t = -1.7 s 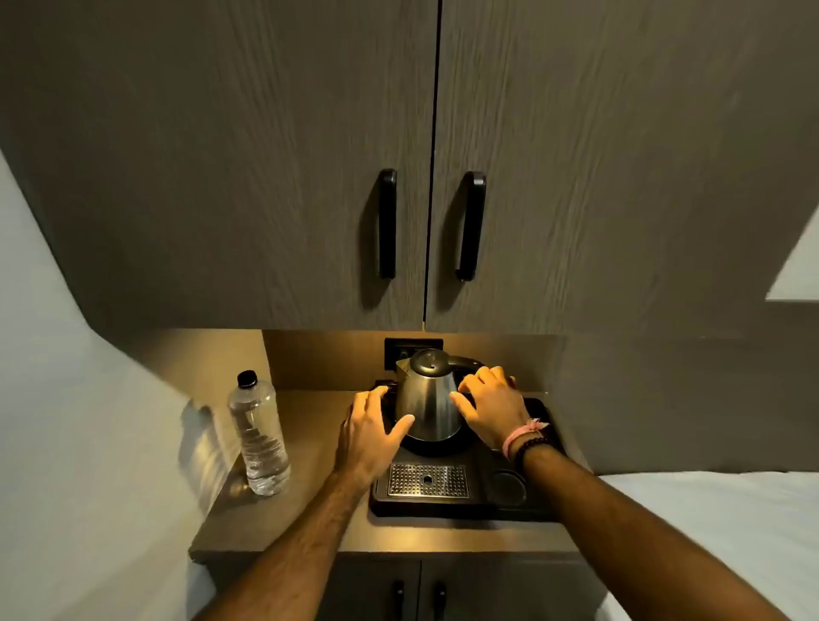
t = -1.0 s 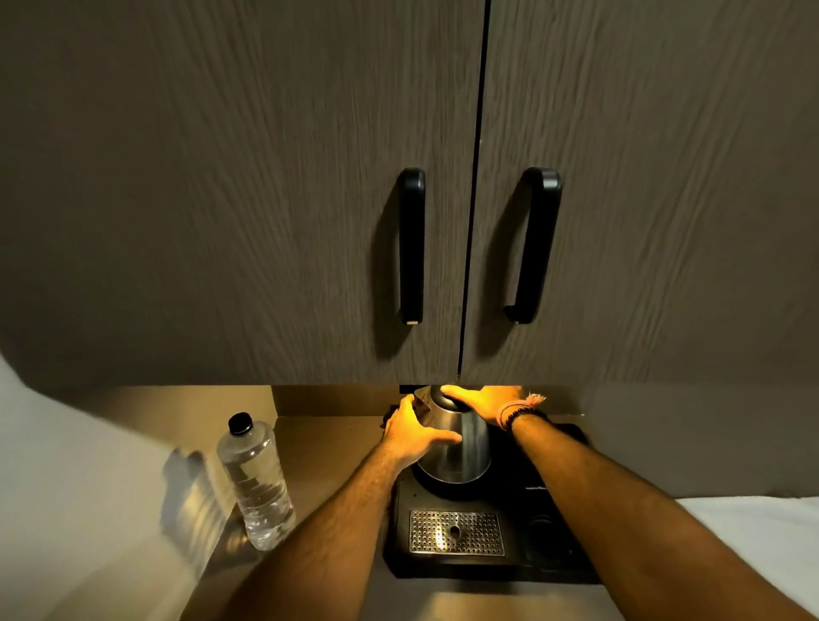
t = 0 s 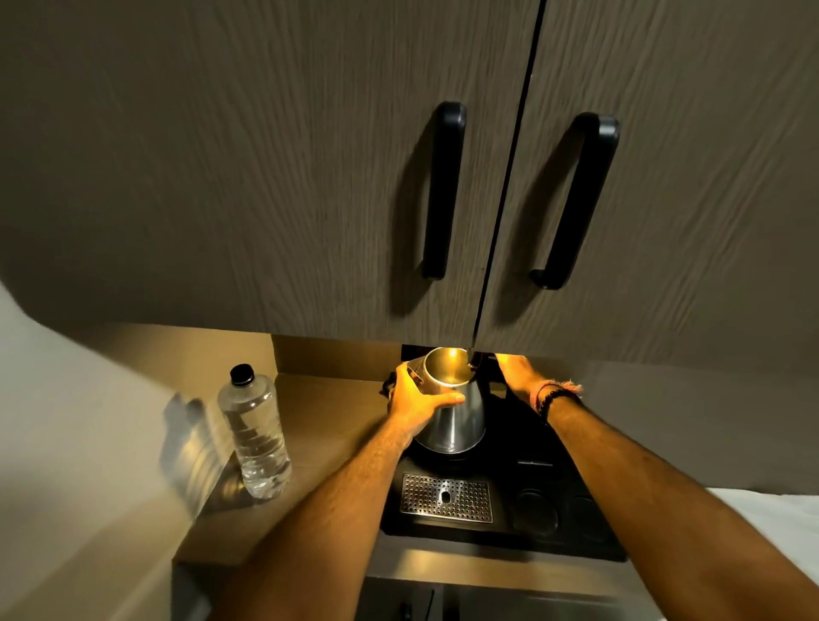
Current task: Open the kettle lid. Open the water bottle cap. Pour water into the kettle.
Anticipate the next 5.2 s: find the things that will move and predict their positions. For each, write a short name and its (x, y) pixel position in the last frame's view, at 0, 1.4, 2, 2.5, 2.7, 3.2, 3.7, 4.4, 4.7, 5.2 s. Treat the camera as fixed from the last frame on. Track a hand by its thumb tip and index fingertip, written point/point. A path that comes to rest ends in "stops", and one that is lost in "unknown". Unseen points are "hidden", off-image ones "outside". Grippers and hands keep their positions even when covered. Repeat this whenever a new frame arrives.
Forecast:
stainless steel electric kettle: (449, 407) (329, 436) stops
clear plastic water bottle: (256, 435) (256, 435) (256, 435) (256, 435) (256, 435) (256, 435) (256, 435) (246, 466) (237, 480) (232, 484)
black bottle cap: (242, 374) (238, 375) (240, 369) (228, 362) (272, 408) (289, 513) stops
left hand: (466, 401)/(417, 364) (244, 381)/(234, 357) (241, 378)/(242, 367) (256, 364)/(223, 361) (294, 414)/(274, 401) (296, 520)/(286, 509) (291, 424)/(209, 405) (287, 447)/(259, 406) (286, 460)/(269, 411) (285, 463)/(269, 411)
right hand: (492, 358)/(485, 365) (359, 376)/(357, 399) (358, 367)/(353, 385) (356, 367)/(359, 383) (355, 368)/(357, 382) (359, 379)/(357, 387) (357, 393)/(363, 360) (356, 387)/(371, 356) stops

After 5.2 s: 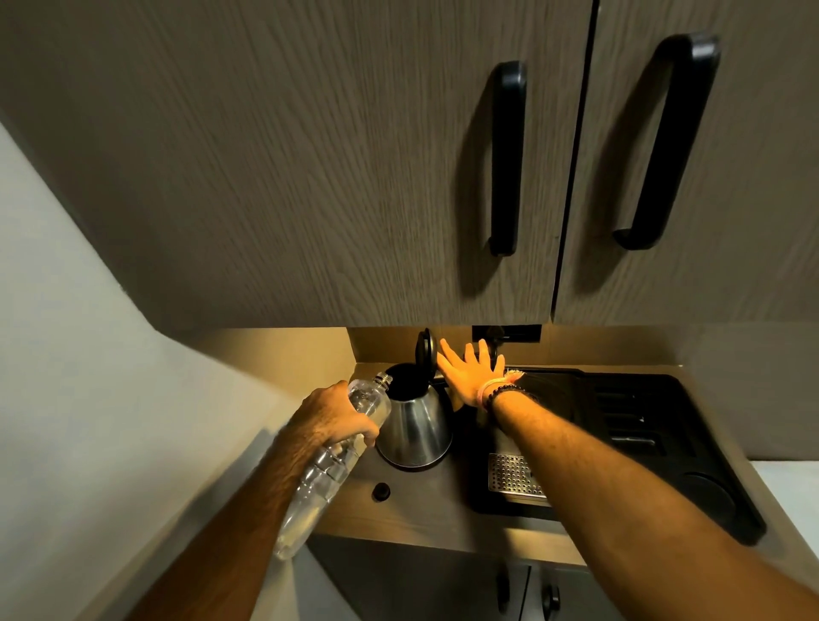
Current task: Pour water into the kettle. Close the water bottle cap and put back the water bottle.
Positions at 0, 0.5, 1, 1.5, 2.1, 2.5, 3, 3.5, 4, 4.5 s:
clear plastic water bottle: (333, 464) (332, 466) (330, 466) (332, 464) (333, 457) (328, 435) stops
black bottle cap: (381, 492) (381, 492) (381, 492) (381, 492) (381, 492) (381, 492) (381, 492) (363, 444) (341, 386) (310, 379)
left hand: (377, 444)/(357, 397) (376, 445)/(358, 399) (376, 444)/(359, 395) (376, 442)/(356, 396) (372, 433)/(339, 399) (356, 413)/(301, 396) (367, 454)/(307, 438) (384, 498)/(386, 489) (347, 386)/(338, 374) (319, 371)/(310, 368)

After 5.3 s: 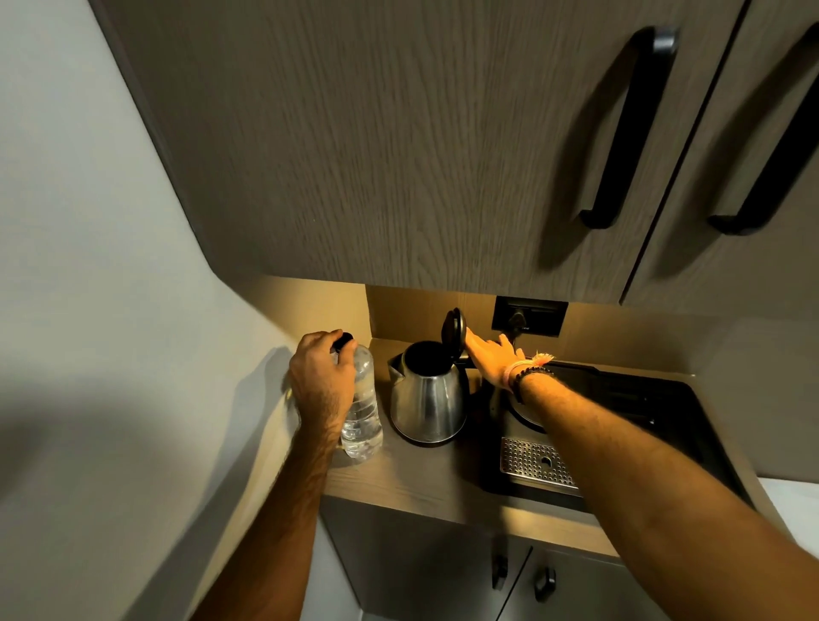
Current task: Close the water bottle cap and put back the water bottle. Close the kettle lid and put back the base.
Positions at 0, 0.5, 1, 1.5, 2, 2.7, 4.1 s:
stainless steel electric kettle: (429, 394) (436, 396) (442, 394) (440, 395) (490, 357) (563, 374) (565, 374)
left hand: (352, 340)/(338, 335) (410, 337)/(406, 319) (441, 362)/(399, 343) (421, 352)/(396, 375) (474, 311)/(451, 324) (561, 325)/(530, 335) (546, 330)/(509, 318)
right hand: (459, 340)/(468, 328) (434, 344)/(456, 351) (456, 360)/(464, 348) (466, 371)/(465, 356) (526, 321)/(530, 328) (607, 346)/(610, 349) (617, 358)/(632, 341)

